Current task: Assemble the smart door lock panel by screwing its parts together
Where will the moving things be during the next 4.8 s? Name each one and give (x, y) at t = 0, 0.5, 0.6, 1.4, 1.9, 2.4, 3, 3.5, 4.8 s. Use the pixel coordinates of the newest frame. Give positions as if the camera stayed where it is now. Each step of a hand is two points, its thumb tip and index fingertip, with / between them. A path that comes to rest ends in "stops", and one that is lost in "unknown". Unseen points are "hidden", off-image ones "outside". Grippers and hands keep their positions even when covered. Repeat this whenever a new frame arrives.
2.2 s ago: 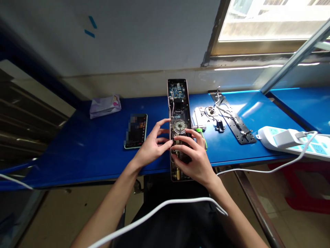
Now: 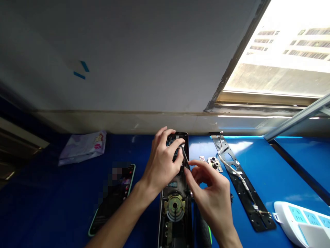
left hand: (178, 148)/(185, 141) (179, 149)/(185, 145) (179, 148)/(185, 144) (180, 148)/(183, 144) (179, 147)/(184, 144) (179, 146)/(184, 143) (179, 146)/(184, 144) (179, 146)/(184, 145) (179, 175)/(184, 160)
right hand: (187, 169)/(186, 167) (188, 168)/(185, 172) (188, 167)/(186, 169) (190, 163)/(186, 169) (188, 163)/(184, 169) (189, 162)/(187, 157) (190, 162)/(187, 158) (190, 162)/(187, 156) (187, 187)/(187, 165)

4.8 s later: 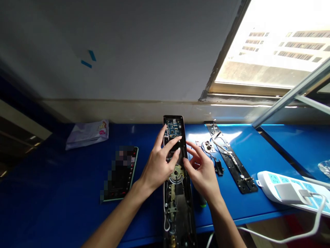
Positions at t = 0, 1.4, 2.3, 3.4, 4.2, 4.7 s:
left hand: (177, 149)/(181, 137) (190, 180)/(199, 169) (181, 154)/(186, 150) (177, 154)/(184, 148) (177, 152)/(185, 146) (195, 150)/(197, 150)
right hand: (184, 157)/(184, 142) (193, 215)/(189, 171) (187, 145)/(183, 135) (184, 138)/(182, 133) (184, 135)/(182, 128) (213, 133)/(214, 132)

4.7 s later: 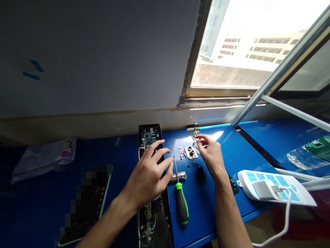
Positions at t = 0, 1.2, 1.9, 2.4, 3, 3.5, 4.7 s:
small copper-colored square part: (180, 150) hidden hidden hidden hidden (179, 147) (179, 135)
left hand: (171, 164)/(174, 163) (153, 168)/(157, 154) (139, 163)/(141, 145) (141, 167)/(143, 148) (142, 169)/(144, 150) (141, 168)/(142, 149) (138, 165)/(142, 148)

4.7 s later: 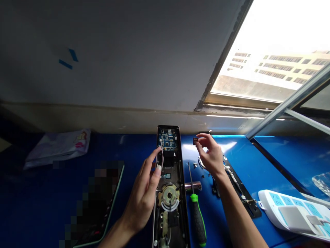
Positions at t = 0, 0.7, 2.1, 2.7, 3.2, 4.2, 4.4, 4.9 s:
green and black screwdriver: (195, 203) (195, 203) (195, 203) (195, 203) (195, 203) (198, 189) (206, 162) (227, 123)
small copper-colored square part: (195, 141) (169, 161) stops
left hand: (157, 167)/(159, 150) (161, 170)/(161, 151) (162, 170)/(163, 152) (163, 170)/(165, 153) (166, 172)/(166, 155) (187, 165)/(191, 158) (185, 164)/(190, 153) (177, 165)/(177, 145)
right hand: (194, 141)/(194, 137) (170, 162)/(170, 165) (170, 159)/(168, 162) (169, 160)/(167, 156) (190, 148)/(187, 147) (199, 193)/(206, 193) (208, 170)/(209, 167) (224, 116)/(228, 109)

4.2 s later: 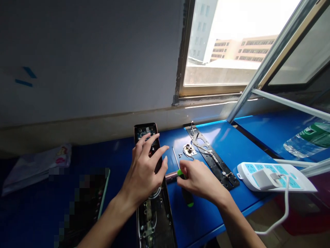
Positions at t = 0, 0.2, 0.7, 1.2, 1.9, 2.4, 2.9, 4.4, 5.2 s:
green and black screwdriver: (181, 176) (185, 150) (188, 111) (186, 129) (211, 139) (180, 144) (172, 145) (168, 159) (183, 178)
black plastic bracket: hidden hidden (200, 170) (200, 170) (202, 168) (149, 157) hidden (150, 160) (148, 155)
left hand: (164, 156)/(168, 149) (162, 156)/(166, 145) (157, 158)/(153, 140) (184, 172)/(184, 177) (201, 159)/(200, 167) (140, 157)/(152, 156) (154, 158)/(157, 166) (148, 167)/(152, 158) (180, 164)/(178, 164)
right hand: (182, 178)/(186, 177) (186, 157)/(186, 154) (183, 106)/(187, 98) (184, 125)/(198, 131) (211, 137)/(213, 146) (181, 143)/(191, 151) (173, 145)/(186, 152) (168, 160)/(178, 161) (181, 177)/(188, 184)

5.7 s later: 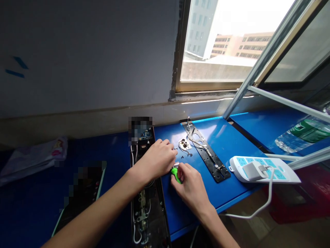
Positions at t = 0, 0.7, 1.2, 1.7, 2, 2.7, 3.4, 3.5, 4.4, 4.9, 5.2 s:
short thin connector cable: (186, 152) (186, 150) (190, 134) (182, 123) (155, 126) (134, 126) (138, 143) (138, 142) (138, 143) (138, 145) (137, 146)
left hand: (174, 159)/(172, 160) (176, 156)/(172, 156) (177, 191)/(190, 196) unknown
right hand: (174, 176)/(178, 181) (182, 146)/(184, 142) (184, 141)/(186, 143) (180, 132)/(188, 134) (158, 143)/(172, 144) (140, 130)/(136, 129) (148, 135)/(143, 137) (148, 135)/(144, 137) (147, 132)/(145, 137) (149, 133)/(146, 138) (149, 133)/(148, 139)

